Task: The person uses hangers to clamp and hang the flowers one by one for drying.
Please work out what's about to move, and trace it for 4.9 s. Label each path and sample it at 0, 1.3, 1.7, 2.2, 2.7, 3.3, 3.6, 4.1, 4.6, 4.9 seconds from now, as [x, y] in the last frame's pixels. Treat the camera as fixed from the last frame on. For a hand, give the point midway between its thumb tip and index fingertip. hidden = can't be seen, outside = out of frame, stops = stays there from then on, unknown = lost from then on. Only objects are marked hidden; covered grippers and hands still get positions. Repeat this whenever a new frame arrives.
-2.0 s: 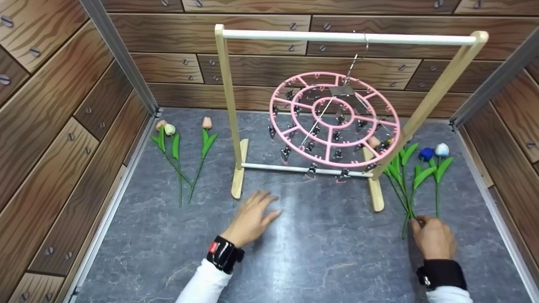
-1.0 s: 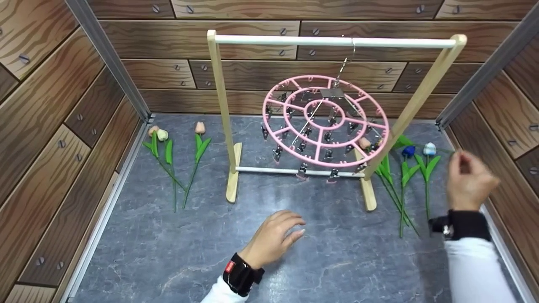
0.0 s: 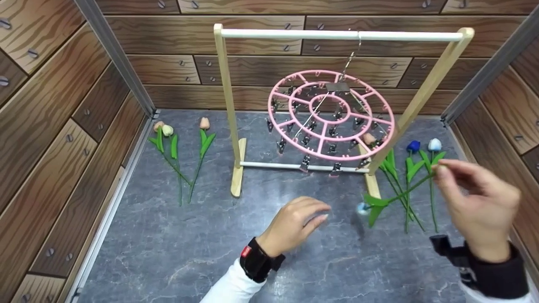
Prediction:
light blue tulip: [394, 199] [307, 187] [287, 176] [282, 172] [286, 170] [294, 164] [298, 164] stops
left hand: [335, 215] [318, 191] [298, 175] [293, 169] [295, 167] [304, 162] [310, 161] stops
right hand: [440, 165] [339, 157] [323, 173] [304, 162] [311, 164] [324, 166] [327, 167] [325, 168] stops

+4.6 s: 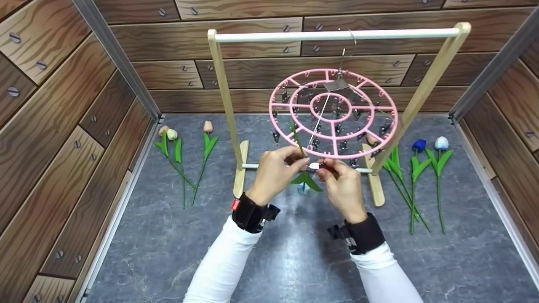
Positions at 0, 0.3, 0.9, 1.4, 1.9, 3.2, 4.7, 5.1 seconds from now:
light blue tulip: [303, 164] [302, 163] [294, 161] [291, 160] [286, 163] [280, 151] stops
dark blue tulip: [414, 183] [414, 183] [414, 183] [414, 183] [414, 183] [414, 183] [435, 180] [400, 185]
left hand: [315, 163] [312, 162] [303, 160] [297, 158] [291, 158] [297, 213] [322, 226] [341, 215]
right hand: [324, 169] [321, 170] [323, 178] [334, 195] [356, 196] [416, 215] [473, 151] [430, 155]

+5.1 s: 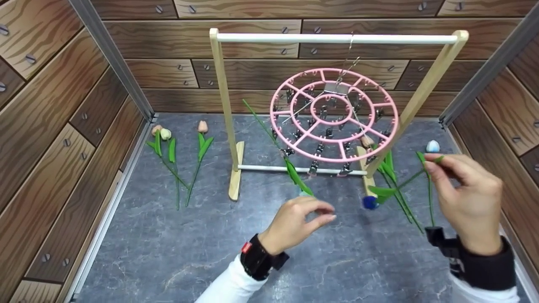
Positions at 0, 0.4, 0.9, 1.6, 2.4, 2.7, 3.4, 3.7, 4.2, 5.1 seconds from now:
dark blue tulip: [399, 187] [358, 201] [327, 198] [299, 190] [298, 183] [298, 182] [303, 178] [305, 176] stops
left hand: [339, 217] [344, 202] [335, 197] [308, 187] [304, 178] [304, 177] [306, 174] [307, 171] [310, 170] [305, 168]
right hand: [428, 159] [375, 173] [337, 177] [325, 179] [311, 169] [313, 167] [328, 167] [325, 168] [324, 166] [327, 173]

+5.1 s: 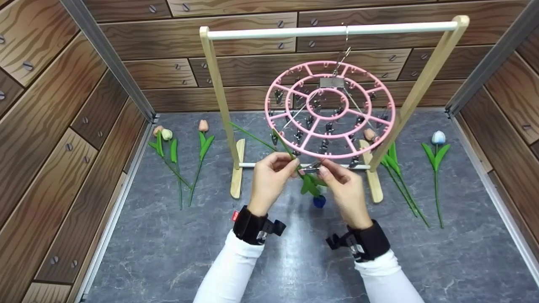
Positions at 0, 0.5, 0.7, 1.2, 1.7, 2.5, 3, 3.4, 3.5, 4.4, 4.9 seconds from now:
dark blue tulip: [301, 168] [294, 168] [293, 168] [291, 163] [299, 166] stops
yellow tulip: [398, 174] [398, 174] [398, 174] [398, 174] [398, 174] [398, 174] [400, 175] [409, 164] [415, 163] [392, 188] [356, 198]
left hand: [304, 165] [297, 162] [295, 160] [289, 154] [285, 166] [286, 208] [292, 210] [295, 209] [297, 209] [321, 210] [348, 201]
right hand: [328, 168] [341, 185] [349, 187] [370, 188] [405, 193] [424, 209] [429, 213] [442, 189] [447, 177] [428, 173] [387, 177]

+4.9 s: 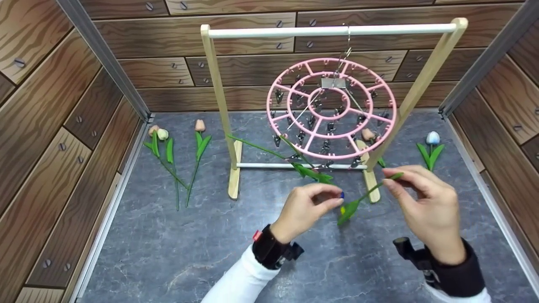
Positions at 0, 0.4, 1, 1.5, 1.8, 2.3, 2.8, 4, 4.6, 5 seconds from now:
yellow tulip: [364, 197] [355, 194] [334, 191] [328, 192] [328, 190] [329, 186] [326, 184] [320, 180] [317, 171] [316, 167]
left hand: [348, 201] [358, 196] [346, 194] [337, 188] [335, 186] [332, 180] [327, 175] [323, 171] [320, 169] [319, 168]
right hand: [387, 177] [367, 179] [378, 165] [366, 157] [358, 160] [361, 163] [354, 168] [337, 172] [347, 178] [353, 190]

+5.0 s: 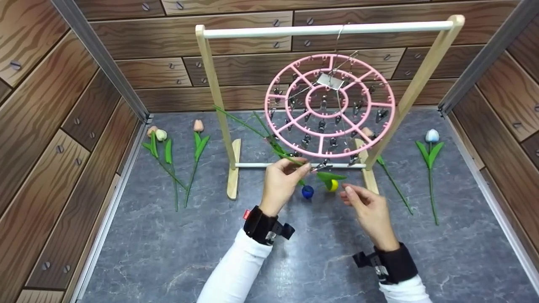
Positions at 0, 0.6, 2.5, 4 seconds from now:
yellow tulip: [310, 167] [326, 165] stops
light blue tulip: [430, 171] [430, 171] [440, 163] [355, 189]
left hand: [316, 168] [302, 184] [278, 209] [354, 187]
right hand: [350, 190] [375, 203] [462, 187] [377, 169]

